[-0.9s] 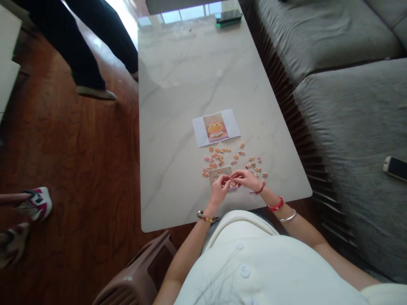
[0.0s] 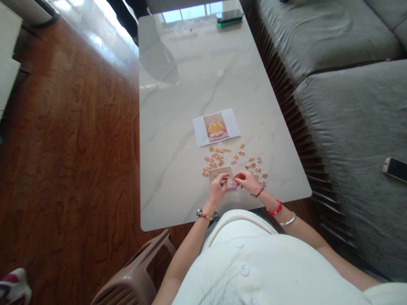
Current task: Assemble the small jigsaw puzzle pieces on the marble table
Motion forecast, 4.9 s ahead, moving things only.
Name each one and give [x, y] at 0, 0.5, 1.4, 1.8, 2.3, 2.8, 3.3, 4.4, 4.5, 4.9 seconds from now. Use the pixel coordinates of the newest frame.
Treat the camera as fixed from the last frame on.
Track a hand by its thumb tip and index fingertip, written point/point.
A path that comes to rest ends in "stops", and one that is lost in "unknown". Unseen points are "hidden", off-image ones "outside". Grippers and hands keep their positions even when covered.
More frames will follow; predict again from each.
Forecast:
small pink puzzle piece: hidden hidden hidden hidden hidden hidden [257, 171] [231, 181] stops
left hand: [226, 182]/[230, 176] [226, 185]/[231, 177] [229, 194]/[235, 185] stops
right hand: [235, 180]/[234, 179] [235, 179]/[233, 179] [237, 177]/[237, 179] [262, 172]/[260, 170] [258, 172]/[258, 173] [262, 171]/[260, 172] [259, 172]/[255, 167] [234, 181]/[231, 181] stops

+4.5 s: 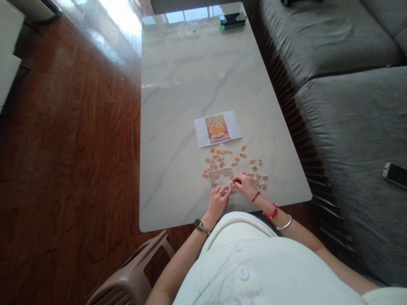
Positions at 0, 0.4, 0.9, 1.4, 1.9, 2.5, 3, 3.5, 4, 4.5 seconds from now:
pink and white puzzle piece: hidden hidden hidden hidden hidden hidden [220, 160] [225, 138] stops
pink and orange puzzle piece: hidden hidden hidden hidden hidden [220, 164] [229, 151] [229, 134] [226, 135] [226, 135]
left hand: [228, 197]/[233, 190] [228, 197]/[234, 190] [227, 197]/[233, 190] [226, 195]/[232, 188] [224, 190]/[232, 183] [224, 197]/[232, 190] [221, 165]/[223, 161] [225, 138]/[226, 142] stops
right hand: [235, 183]/[232, 184] [234, 182]/[233, 184] [234, 182]/[233, 185] [234, 177]/[232, 179] [227, 172]/[221, 170] [223, 172]/[221, 173] [231, 152]/[228, 152] [228, 139]/[228, 133] [225, 136]/[229, 132] [225, 137]/[227, 136]

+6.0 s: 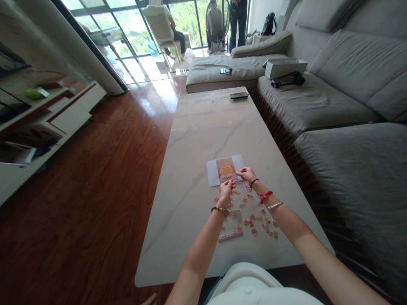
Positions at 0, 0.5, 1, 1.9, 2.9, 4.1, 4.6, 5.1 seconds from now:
pink and white puzzle piece: [233, 180] [234, 180] [234, 181] [235, 181] [241, 192] [235, 190] [231, 192] [212, 213]
pink and orange puzzle piece: [237, 174] [236, 174] [237, 174] [239, 174] [244, 190] [239, 189] [234, 192] [245, 202]
left hand: [233, 180]/[234, 182] [234, 181]/[234, 182] [234, 181]/[235, 182] [234, 181]/[235, 182] [240, 192]/[243, 195] [235, 191]/[234, 192] [234, 194]/[232, 195] [211, 214]/[212, 212]
right hand: [237, 174]/[241, 173] [236, 175]/[240, 174] [236, 175]/[241, 173] [238, 174]/[244, 174] [243, 190]/[249, 188] [240, 189]/[243, 187] [234, 195]/[235, 195] [248, 206]/[246, 205]

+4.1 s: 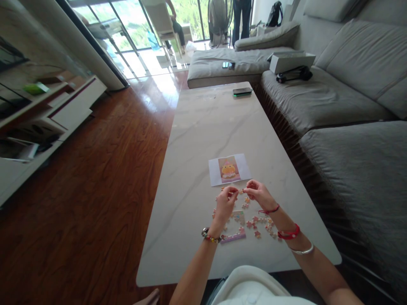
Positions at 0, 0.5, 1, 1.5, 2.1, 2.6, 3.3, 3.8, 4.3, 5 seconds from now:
pink and white puzzle piece: [238, 191] [235, 195] [214, 216] [210, 228] [214, 229] stops
pink and orange puzzle piece: [242, 191] [237, 194] [249, 204] hidden hidden hidden hidden hidden hidden hidden
pink patterned puzzle piece: hidden hidden hidden hidden [248, 222] [228, 239] [212, 231] [212, 218] [229, 213] [233, 200]
left hand: [239, 193]/[238, 194] [237, 196]/[235, 197] [213, 216]/[214, 213] [206, 225]/[205, 223] [248, 225]/[248, 219] [227, 250]/[230, 240] [210, 233]/[212, 234] [211, 225]/[212, 222] [229, 217]/[229, 214] [232, 199]/[233, 199]
right hand: [244, 191]/[247, 189] [238, 197]/[238, 197] [252, 208]/[250, 208] [281, 223]/[277, 222] [273, 216]/[269, 210] [268, 216]/[264, 211] [243, 239]/[242, 238] [264, 190]/[262, 190] [271, 215]/[269, 217] [259, 191]/[257, 193]

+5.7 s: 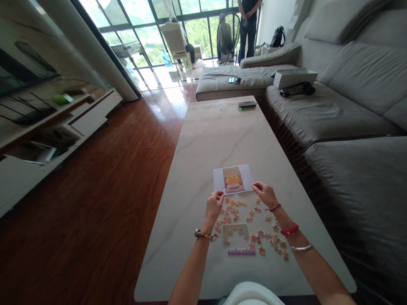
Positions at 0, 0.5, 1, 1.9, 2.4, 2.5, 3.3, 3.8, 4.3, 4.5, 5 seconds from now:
pink patterned puzzle piece: [224, 194] [231, 242] [235, 256] [230, 253] [228, 253] [227, 253] [224, 257] [224, 249] [231, 251] [231, 230] [228, 199]
pale pink puzzle piece: hidden hidden [269, 239] [236, 249] [231, 251] [231, 250] [249, 246] [254, 231] [235, 248] [237, 227] [234, 196]
left hand: [223, 196]/[224, 196] [229, 245]/[231, 244] [232, 265]/[237, 262] [229, 259]/[230, 253] [227, 255]/[229, 253] [226, 258]/[227, 254] [224, 263]/[226, 259] [224, 254]/[226, 250] [232, 260]/[232, 255] [231, 235]/[232, 232] [229, 204]/[230, 203]
right hand: [253, 188]/[252, 189] [267, 232]/[266, 234] [272, 245]/[269, 245] [236, 250]/[236, 250] [231, 257]/[229, 252] [232, 257]/[230, 253] [250, 249]/[248, 249] [257, 238]/[254, 234] [236, 261]/[231, 252] [237, 232]/[236, 226] [237, 200]/[235, 196]

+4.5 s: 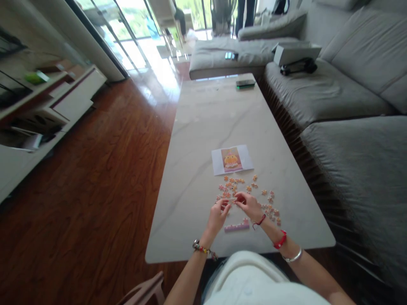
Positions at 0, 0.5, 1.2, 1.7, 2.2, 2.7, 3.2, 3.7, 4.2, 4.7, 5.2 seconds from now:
pink patterned puzzle piece: [230, 202] [227, 175] [233, 220] [232, 212] [229, 209] [228, 207] [222, 205] [219, 210] [217, 206] hidden hidden
pale pink puzzle piece: [235, 199] [232, 172] [253, 209] hidden hidden hidden hidden hidden hidden hidden hidden
left hand: [230, 205]/[230, 203] [227, 179]/[228, 179] [232, 224]/[234, 223] [231, 214]/[233, 213] [229, 212]/[230, 212] [228, 209]/[229, 210] [222, 209]/[223, 208] [219, 212]/[220, 212] [216, 209]/[218, 208] [214, 210]/[214, 205] [212, 207]/[214, 201]
right hand: [235, 203]/[234, 199] [235, 176]/[233, 172] [256, 213]/[254, 214] [288, 210]/[286, 208] [277, 212]/[277, 212] [277, 205]/[274, 199] [278, 210]/[274, 206] [256, 202]/[253, 198] [250, 195]/[247, 193] [247, 196]/[245, 194] [231, 197]/[230, 196]

